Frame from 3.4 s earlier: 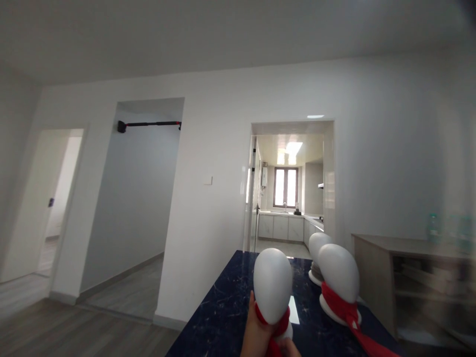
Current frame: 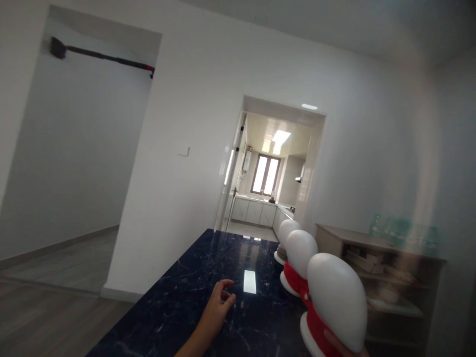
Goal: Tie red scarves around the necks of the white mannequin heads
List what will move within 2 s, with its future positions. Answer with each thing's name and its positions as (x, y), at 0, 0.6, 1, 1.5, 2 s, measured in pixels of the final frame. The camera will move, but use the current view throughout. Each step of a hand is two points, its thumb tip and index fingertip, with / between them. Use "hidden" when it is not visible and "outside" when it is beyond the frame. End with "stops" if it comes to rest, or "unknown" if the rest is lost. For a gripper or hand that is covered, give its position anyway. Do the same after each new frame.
red scarf: (366, 329) (314, 321) stops
white mannequin head: (389, 284) (332, 295) stops
left hand: (234, 294)/(233, 285) (232, 296)/(232, 286) (232, 292)/(229, 304) (211, 292)/(209, 300) (209, 293)/(208, 300)

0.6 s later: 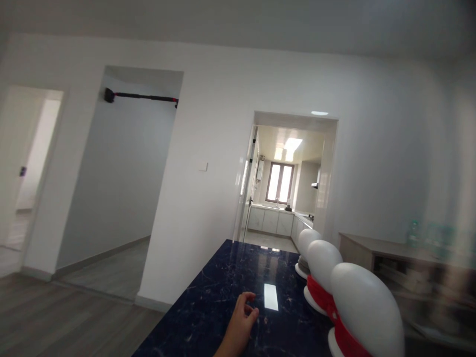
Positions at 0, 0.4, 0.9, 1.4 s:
left hand: (256, 309)/(255, 298) (255, 305)/(254, 316) (234, 303)/(233, 312) (233, 304)/(232, 311)

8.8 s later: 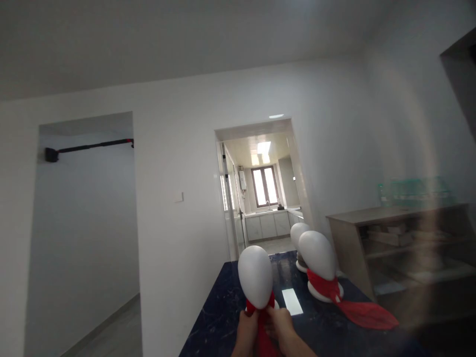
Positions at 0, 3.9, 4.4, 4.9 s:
red scarf: (263, 327) (281, 311) (275, 307) (274, 304)
white mannequin head: (256, 280) (215, 266) (227, 265) (236, 262)
left hand: (257, 307)/(257, 313) (225, 277)/(217, 274) (227, 284)/(221, 278) (245, 280)/(229, 271)
right hand: (261, 305)/(266, 312) (286, 277)/(287, 284) (277, 287)/(278, 295) (274, 287)/(276, 297)

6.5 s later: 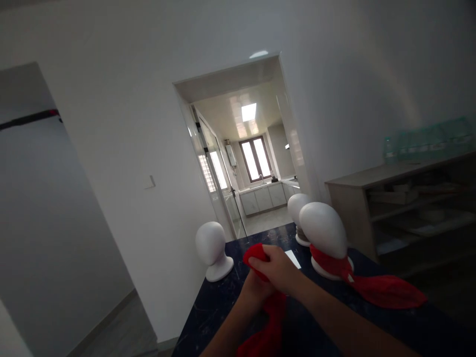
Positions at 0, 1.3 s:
red scarf: (271, 302) (240, 288)
right hand: (251, 260)/(253, 266) (284, 291)/(279, 290)

